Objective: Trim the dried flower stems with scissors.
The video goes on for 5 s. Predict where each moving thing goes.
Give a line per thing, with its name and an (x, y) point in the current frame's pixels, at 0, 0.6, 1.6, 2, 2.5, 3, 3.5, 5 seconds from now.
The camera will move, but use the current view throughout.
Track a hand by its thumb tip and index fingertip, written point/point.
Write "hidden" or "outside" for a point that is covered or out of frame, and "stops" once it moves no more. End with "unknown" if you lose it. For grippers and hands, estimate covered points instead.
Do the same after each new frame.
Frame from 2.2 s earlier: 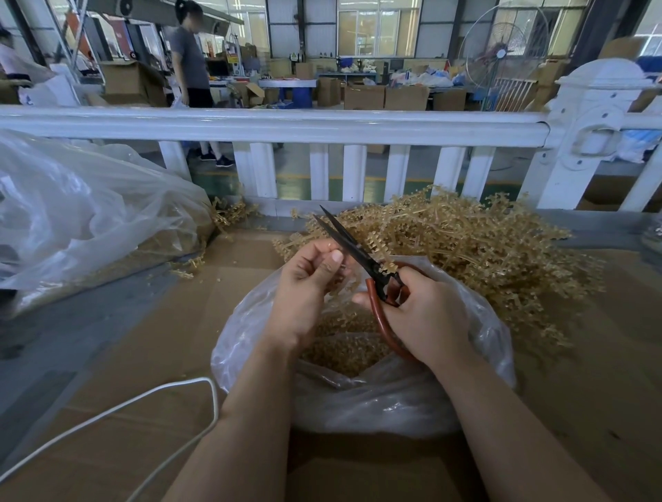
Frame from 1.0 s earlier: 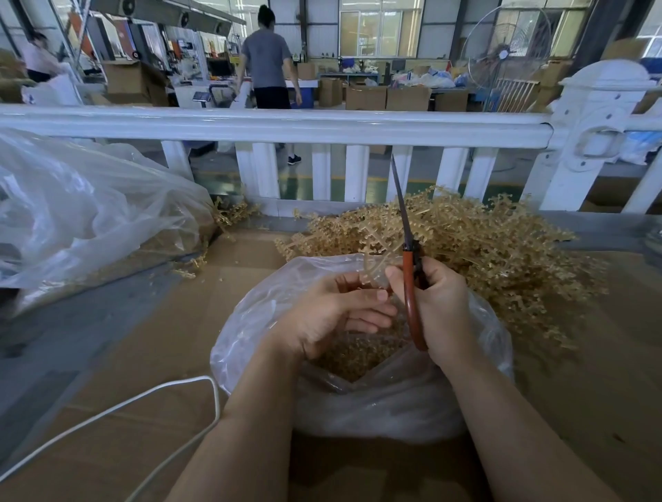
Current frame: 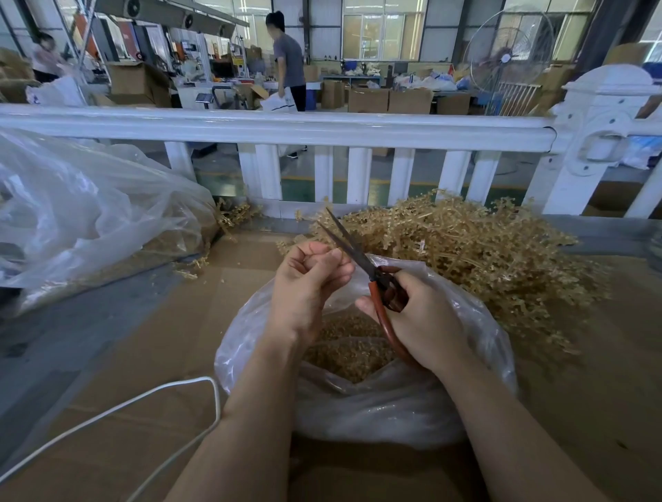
golden dried flower sprig: (329, 232) (321, 225) (319, 223) (318, 226) (317, 223) (314, 223) (315, 227) (327, 222)
right hand: (355, 300)/(373, 292) (355, 302)/(380, 286) (356, 302)/(382, 299) (363, 302)/(384, 295) (361, 304)/(390, 302) (361, 304)/(386, 299) (359, 305)/(385, 296) (362, 301)/(392, 296)

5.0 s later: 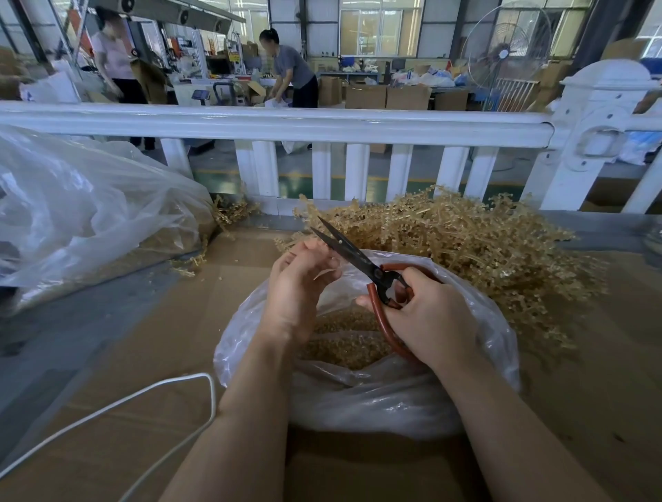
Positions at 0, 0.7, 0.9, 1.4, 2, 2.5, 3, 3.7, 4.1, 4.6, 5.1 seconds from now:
golden dried flower sprig: (323, 219) (328, 207) (325, 217) (318, 212) (323, 209) (321, 224) (325, 219) (324, 222) (324, 221) (329, 228) (331, 235)
right hand: (358, 298)/(388, 293) (357, 299)/(386, 286) (358, 297)/(387, 284) (360, 298)/(387, 291) (363, 297)/(394, 299) (360, 298)/(387, 287) (358, 300)/(389, 289) (359, 298)/(391, 294) (359, 297)/(401, 303) (361, 300)/(394, 304) (360, 301)/(385, 291)

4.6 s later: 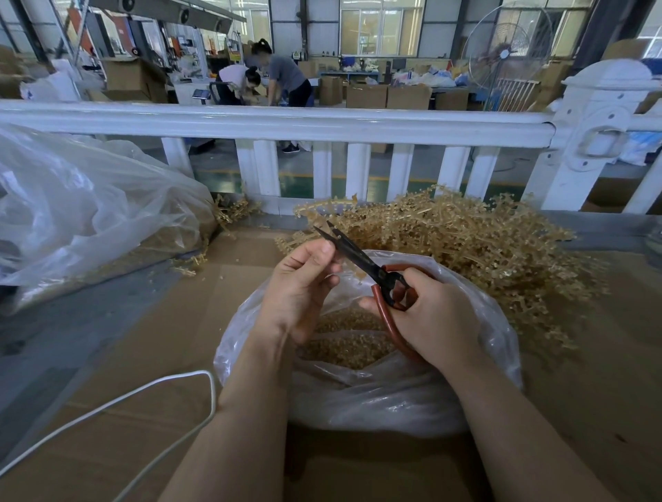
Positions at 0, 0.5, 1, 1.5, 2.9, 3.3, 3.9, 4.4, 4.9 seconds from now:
golden dried flower sprig: (331, 228) (332, 235) (339, 244) (345, 251) (350, 256) (352, 255) (357, 263) (362, 270) (360, 268)
left hand: (335, 247)/(339, 249) (336, 253)/(337, 254) (343, 264)/(344, 260) (345, 262)/(345, 260) (350, 258)/(351, 252) (351, 255)/(346, 249) (346, 254)/(348, 257) (354, 253)/(352, 251) (343, 251)/(346, 251)
right hand: (363, 300)/(396, 305) (362, 301)/(387, 291) (360, 301)/(388, 289) (361, 299)/(387, 289) (366, 294)/(390, 288) (367, 296)/(396, 296) (369, 298)/(389, 289) (369, 297)/(397, 297) (368, 293)/(400, 300)

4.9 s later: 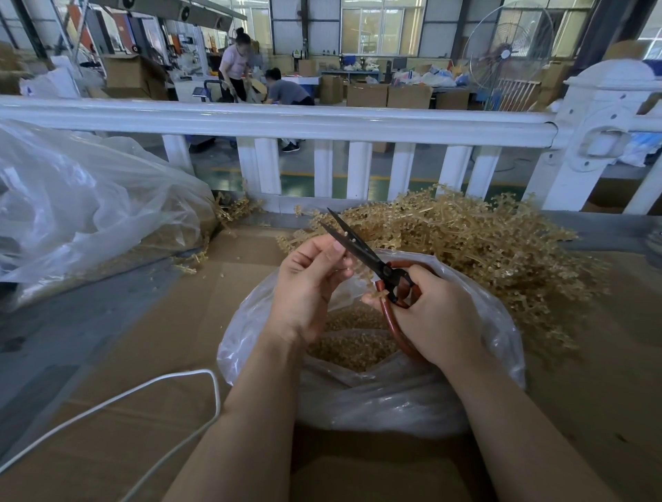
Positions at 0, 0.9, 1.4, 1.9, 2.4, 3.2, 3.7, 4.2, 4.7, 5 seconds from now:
red-handled scissors: (385, 272) (385, 272) (387, 272) (400, 258) (428, 248) (400, 256) (387, 266) (379, 272) stops
golden dried flower sprig: (360, 267) (359, 269) (360, 264) (371, 260) (387, 271) (269, 207) (315, 219) (313, 220) (318, 220) (318, 221)
left hand: (344, 249)/(346, 250) (348, 255)/(351, 254) (341, 248)/(344, 244) (345, 253)/(347, 249) (371, 289)/(376, 279) (294, 227)/(296, 220) (332, 242)/(332, 238) (336, 249)/(339, 248) stops
right hand: (368, 292)/(400, 298) (378, 284)/(403, 299) (370, 287)/(393, 299) (380, 270)/(384, 293) (400, 262)/(403, 284) (375, 275)/(390, 288) (358, 292)/(384, 264) (354, 300)/(387, 282) (356, 296)/(387, 284) (357, 299)/(392, 294)

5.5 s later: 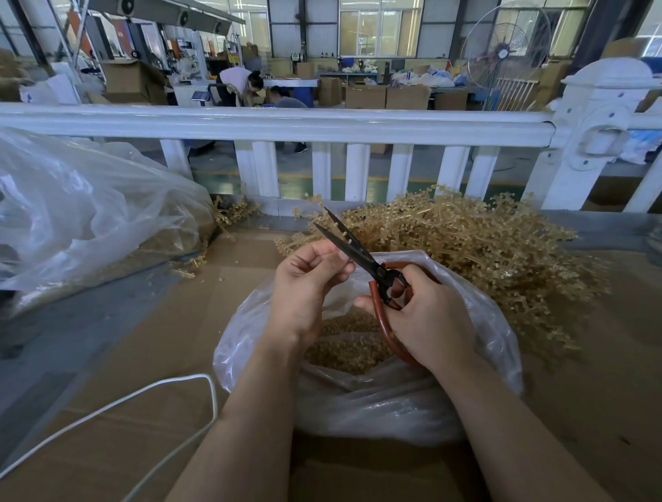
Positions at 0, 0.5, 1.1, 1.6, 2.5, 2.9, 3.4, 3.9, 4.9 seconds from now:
red-handled scissors: (380, 273) (380, 273) (382, 270) (398, 255) (403, 255) (401, 254) (386, 263) (375, 274) (373, 277)
golden dried flower sprig: (327, 225) (329, 225) (334, 230) (374, 271) (371, 258) (351, 257) (308, 257) (316, 259) (323, 270)
left hand: (346, 258)/(347, 252) (347, 257)/(349, 253) (352, 259)/(348, 253) (376, 280)/(376, 274) (375, 269)/(371, 268) (364, 257)/(360, 262) (304, 232)/(305, 235) (323, 241)/(325, 254) (328, 245)/(335, 251)
right hand: (355, 299)/(387, 286) (354, 297)/(389, 293) (359, 293)/(386, 280) (376, 272)/(381, 274) (382, 278)/(382, 273) (379, 271)/(381, 274) (361, 287)/(379, 278) (350, 302)/(378, 282) (348, 304)/(378, 294)

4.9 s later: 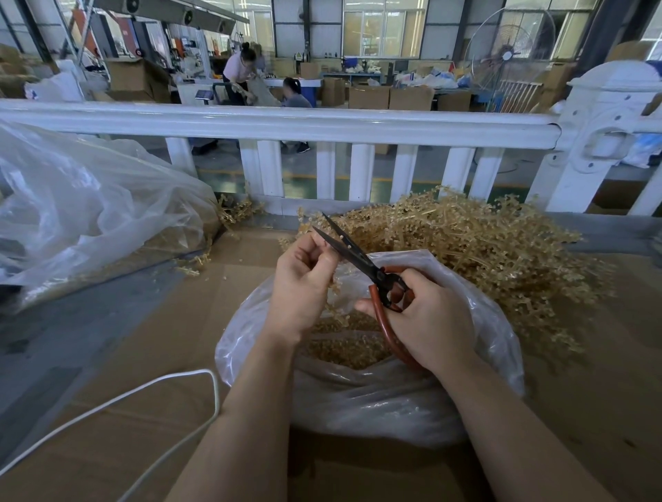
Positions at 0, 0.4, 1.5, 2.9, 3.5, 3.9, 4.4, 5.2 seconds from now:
golden dried flower sprig: (330, 269) (336, 271) (335, 272) (339, 277) (343, 280) stops
left hand: (335, 244)/(342, 250) (339, 252)/(348, 251) (339, 249)/(349, 249) (336, 246)/(343, 249) (345, 255)/(348, 254) (343, 253)/(350, 254) (349, 262)/(354, 262) (340, 249)/(347, 253)

